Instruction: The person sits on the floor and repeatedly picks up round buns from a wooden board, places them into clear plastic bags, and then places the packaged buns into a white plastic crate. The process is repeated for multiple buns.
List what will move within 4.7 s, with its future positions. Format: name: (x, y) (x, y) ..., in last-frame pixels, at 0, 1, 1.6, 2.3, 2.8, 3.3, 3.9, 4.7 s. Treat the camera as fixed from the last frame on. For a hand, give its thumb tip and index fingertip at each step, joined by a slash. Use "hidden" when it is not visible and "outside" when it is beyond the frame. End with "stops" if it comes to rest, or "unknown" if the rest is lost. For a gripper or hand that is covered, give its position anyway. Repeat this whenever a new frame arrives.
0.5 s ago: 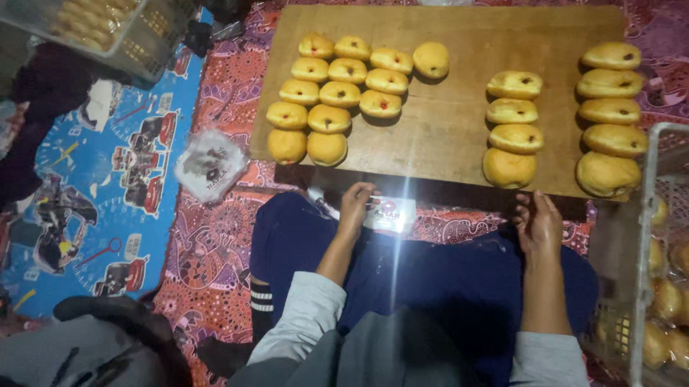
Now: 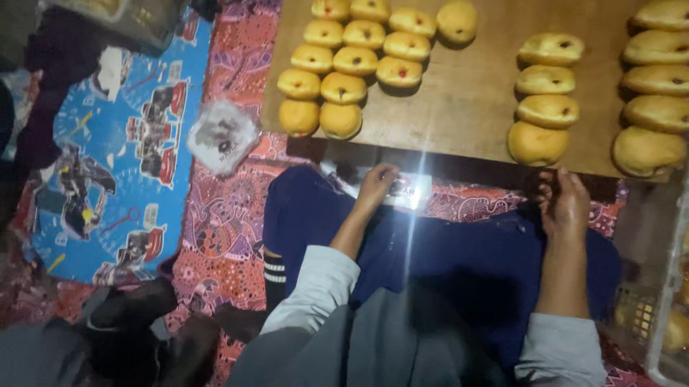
clear plastic bag with red logo: (403, 191) (403, 191) (403, 191) (403, 191) (403, 191) (403, 191) (415, 185) (414, 191)
left hand: (395, 175)/(396, 176) (406, 184)/(401, 181) (407, 176)/(402, 177) (409, 179)/(405, 178) (406, 180)/(404, 179) (411, 192)/(415, 183) (424, 191)/(421, 176) (408, 176)/(408, 172)
right hand: (561, 172)/(554, 176) (561, 174)/(552, 176) (543, 174)/(536, 176) (496, 206)/(501, 199) (486, 207)/(486, 199) (433, 184)/(437, 172) (432, 185)/(432, 181) (429, 187)/(426, 179)

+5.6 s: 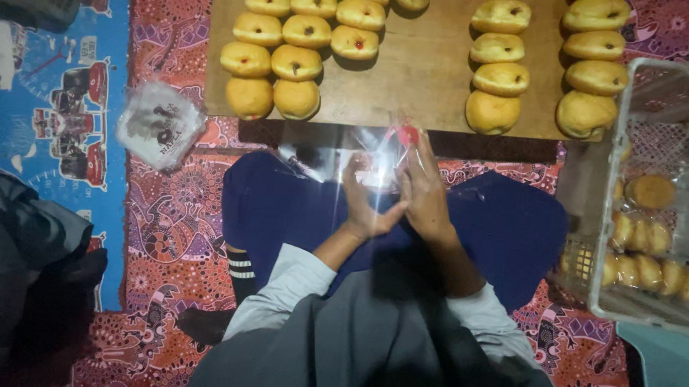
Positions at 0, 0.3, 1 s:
clear plastic bag with red logo: (388, 154) (391, 152) (297, 118)
left hand: (395, 191)/(384, 163) (378, 174)/(385, 135) (252, 105)/(266, 91)
right hand: (399, 170)/(406, 135) (380, 171)/(396, 130) (339, 53)/(374, 41)

